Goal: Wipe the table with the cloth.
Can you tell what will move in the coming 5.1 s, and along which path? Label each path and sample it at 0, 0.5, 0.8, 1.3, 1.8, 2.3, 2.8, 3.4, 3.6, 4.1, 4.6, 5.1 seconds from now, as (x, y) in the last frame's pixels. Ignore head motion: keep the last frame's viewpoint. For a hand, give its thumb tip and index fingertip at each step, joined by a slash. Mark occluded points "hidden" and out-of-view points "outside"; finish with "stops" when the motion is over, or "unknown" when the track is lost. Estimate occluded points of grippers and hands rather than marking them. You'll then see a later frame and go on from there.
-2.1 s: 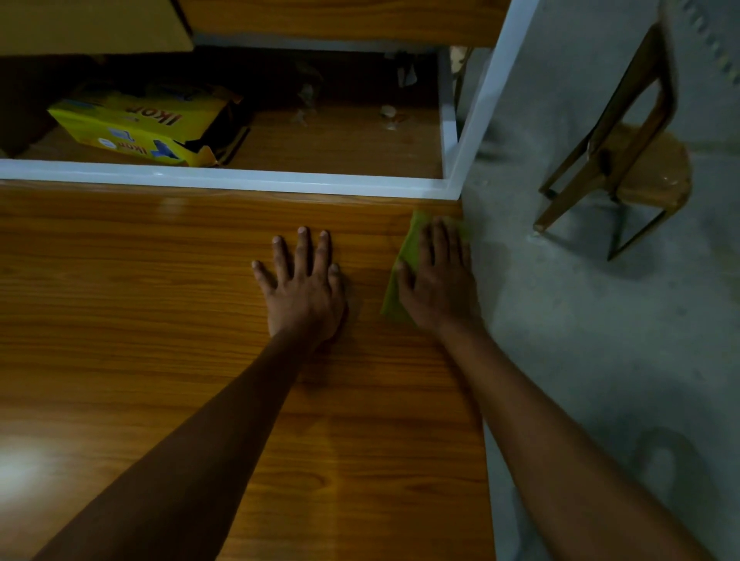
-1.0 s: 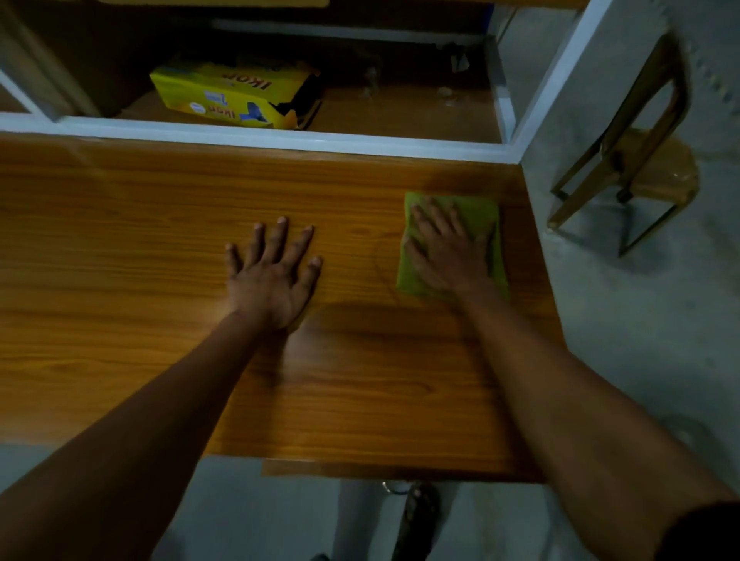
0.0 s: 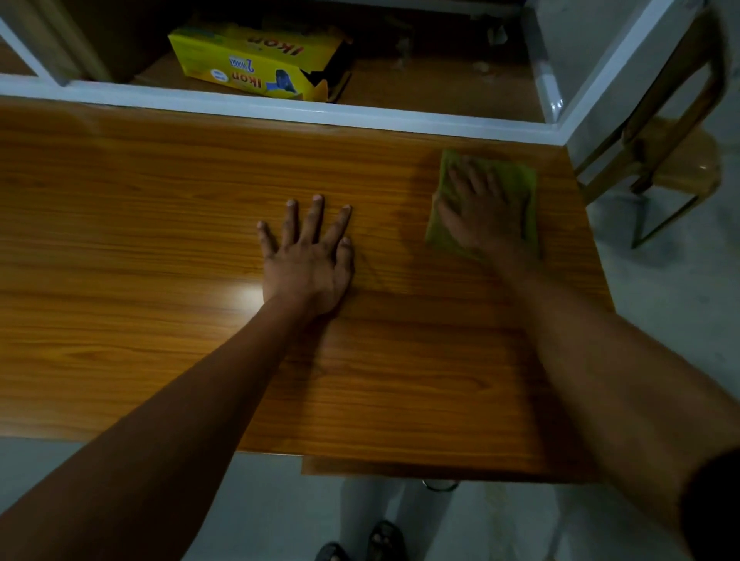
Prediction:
green cloth: (483, 206) (448, 359) (460, 395) outside outside outside outside outside outside outside outside outside
left hand: (345, 238)/(341, 201) (358, 283)/(348, 242) (434, 471)/(424, 388) (362, 538)/(364, 529) (26, 541)/(38, 442) outside outside outside outside outside outside outside
right hand: (436, 193)/(453, 164) (399, 325)/(417, 271) (449, 471)/(458, 384) (482, 528)/(458, 507) (223, 544)/(237, 485) outside outside outside outside outside outside outside

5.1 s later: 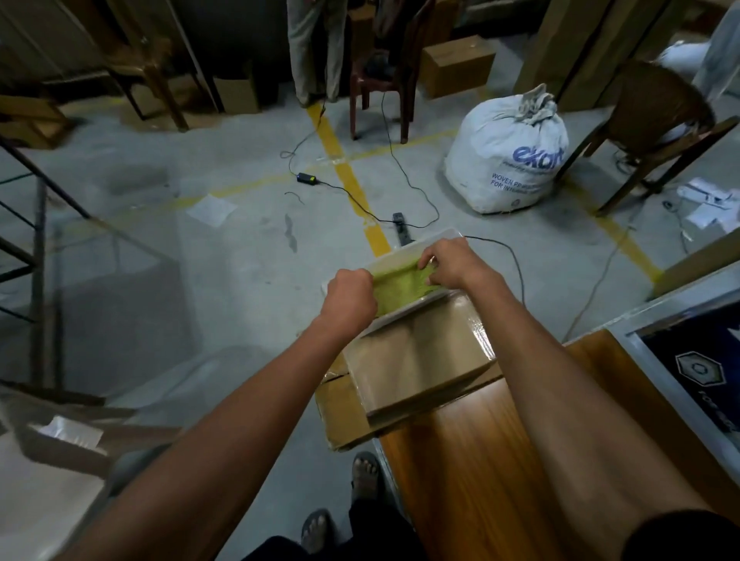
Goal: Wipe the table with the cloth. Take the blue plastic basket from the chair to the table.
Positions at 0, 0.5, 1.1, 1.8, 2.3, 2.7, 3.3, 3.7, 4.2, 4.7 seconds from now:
green cloth: (402, 287) (407, 292) (369, 323) hidden hidden hidden hidden hidden hidden hidden
left hand: (364, 299)/(366, 290) (390, 303)/(387, 281) outside outside outside unknown
right hand: (427, 287)/(419, 271) (447, 308)/(439, 285) outside outside outside unknown

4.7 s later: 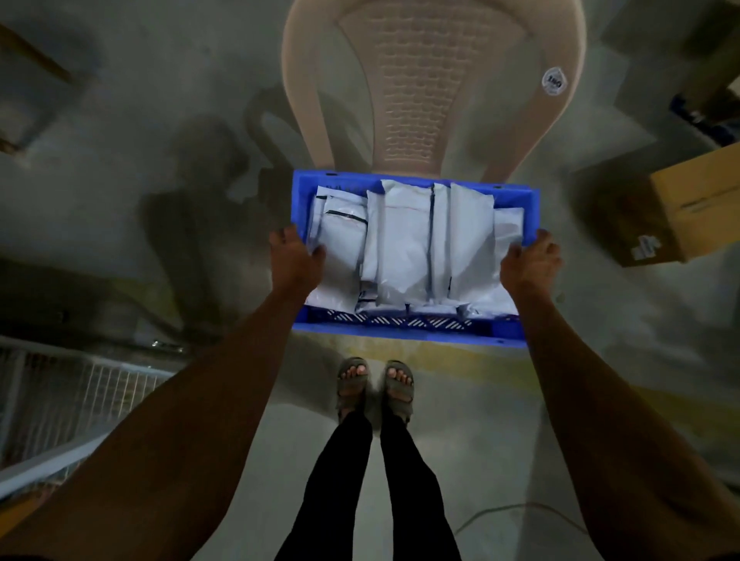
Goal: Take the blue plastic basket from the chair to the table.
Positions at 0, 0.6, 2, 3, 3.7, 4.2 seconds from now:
blue plastic basket of white packets: (410, 257) (408, 256) (425, 275) outside outside outside
left hand: (319, 254)/(293, 234) (313, 234)/(310, 245) (227, 212)/(284, 255) unknown
right hand: (517, 249)/(538, 241) (511, 240)/(519, 260) (682, 228)/(603, 277) unknown

